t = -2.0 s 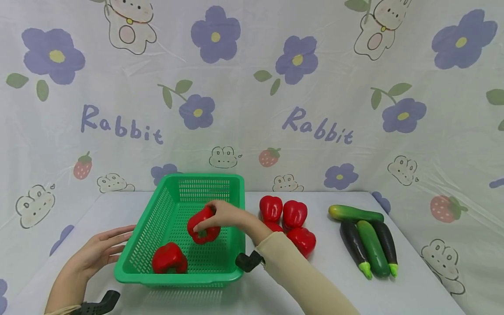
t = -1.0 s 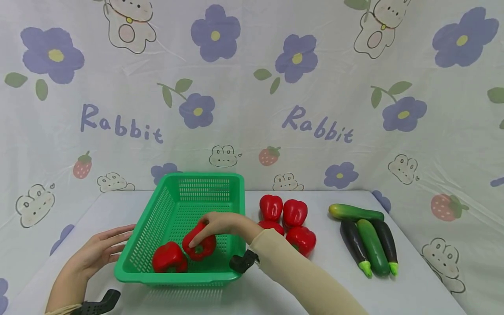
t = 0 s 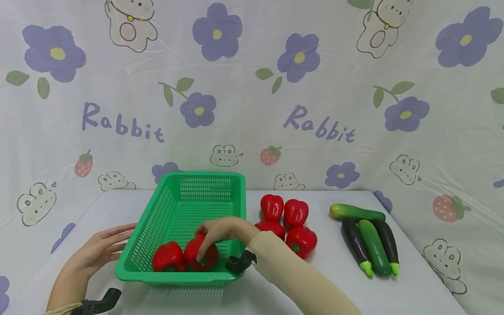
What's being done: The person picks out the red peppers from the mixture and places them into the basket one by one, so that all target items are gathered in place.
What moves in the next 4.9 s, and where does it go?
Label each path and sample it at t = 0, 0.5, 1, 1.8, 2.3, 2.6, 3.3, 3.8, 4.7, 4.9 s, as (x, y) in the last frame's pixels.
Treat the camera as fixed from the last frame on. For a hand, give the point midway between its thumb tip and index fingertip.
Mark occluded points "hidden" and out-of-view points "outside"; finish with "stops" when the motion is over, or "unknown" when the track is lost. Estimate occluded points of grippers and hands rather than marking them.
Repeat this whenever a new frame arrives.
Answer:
right hand: (206, 238) (206, 240) (202, 236) (203, 222) (209, 214) (216, 210) (241, 210) (257, 212) (286, 214) (291, 215)

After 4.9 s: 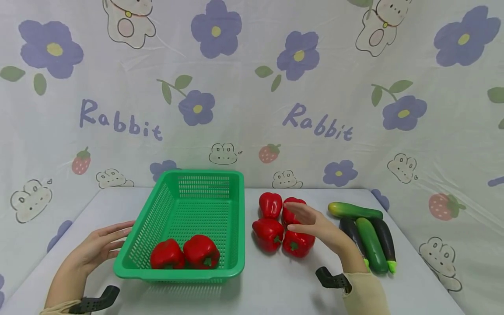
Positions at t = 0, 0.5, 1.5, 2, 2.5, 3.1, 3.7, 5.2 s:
red bell pepper: (298, 241) (298, 241) (298, 241) (299, 239) (299, 240) (300, 239) (302, 229) hidden
right hand: (289, 210) (300, 213) (307, 221) (304, 226) (304, 226) (305, 226) (307, 217) unknown

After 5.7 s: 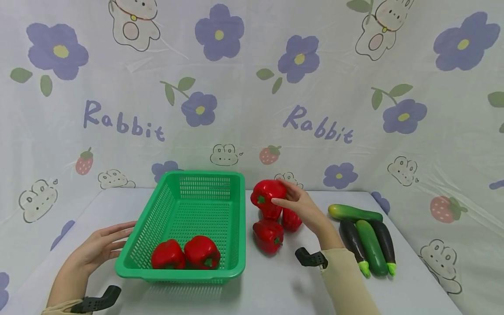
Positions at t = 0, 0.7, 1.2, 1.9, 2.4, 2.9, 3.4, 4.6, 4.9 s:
red bell pepper: (269, 195) (252, 190) (238, 190) (218, 191) (209, 196) (209, 201) (211, 208) (209, 223) (211, 225)
right hand: (277, 186) (261, 182) (250, 182) (232, 182) (223, 186) (221, 190) (222, 197) (220, 210) (220, 207)

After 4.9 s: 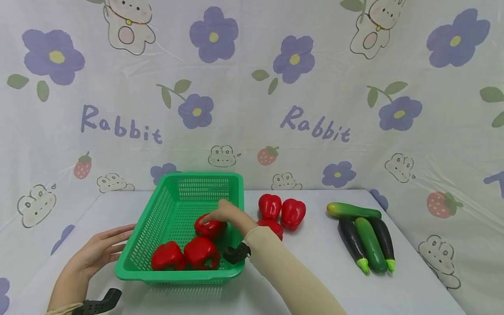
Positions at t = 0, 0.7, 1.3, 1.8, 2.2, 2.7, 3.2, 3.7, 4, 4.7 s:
right hand: (219, 208) (221, 196) (229, 190) (244, 185) (262, 185) (281, 186) (294, 194) (296, 202) (294, 205) (294, 206)

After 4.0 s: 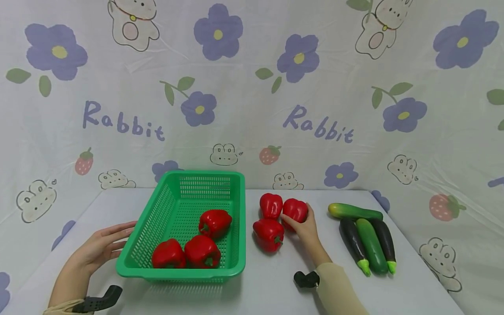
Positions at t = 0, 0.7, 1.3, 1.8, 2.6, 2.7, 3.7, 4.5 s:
red bell pepper: (295, 213) (295, 212) (295, 212) (298, 208) (297, 196) (296, 193) (269, 178) (244, 177)
right hand: (296, 205) (295, 206) (296, 205) (299, 200) (298, 189) (298, 187) (272, 174) (248, 172)

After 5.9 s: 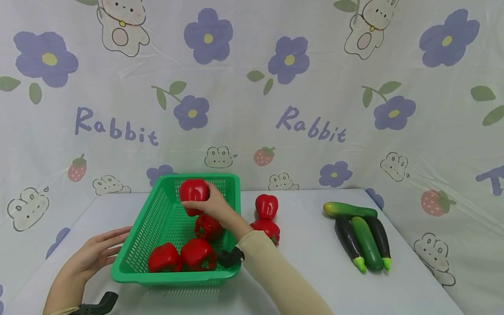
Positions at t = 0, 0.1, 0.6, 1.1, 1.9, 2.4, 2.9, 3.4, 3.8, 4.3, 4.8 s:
red bell pepper: (194, 197) (191, 199) (178, 215) (176, 226) (176, 228) (176, 230) (175, 231) stops
right hand: (203, 189) (200, 192) (187, 209) (186, 220) (186, 221) (188, 222) (189, 229) (191, 229) (191, 219) (189, 208) (196, 202)

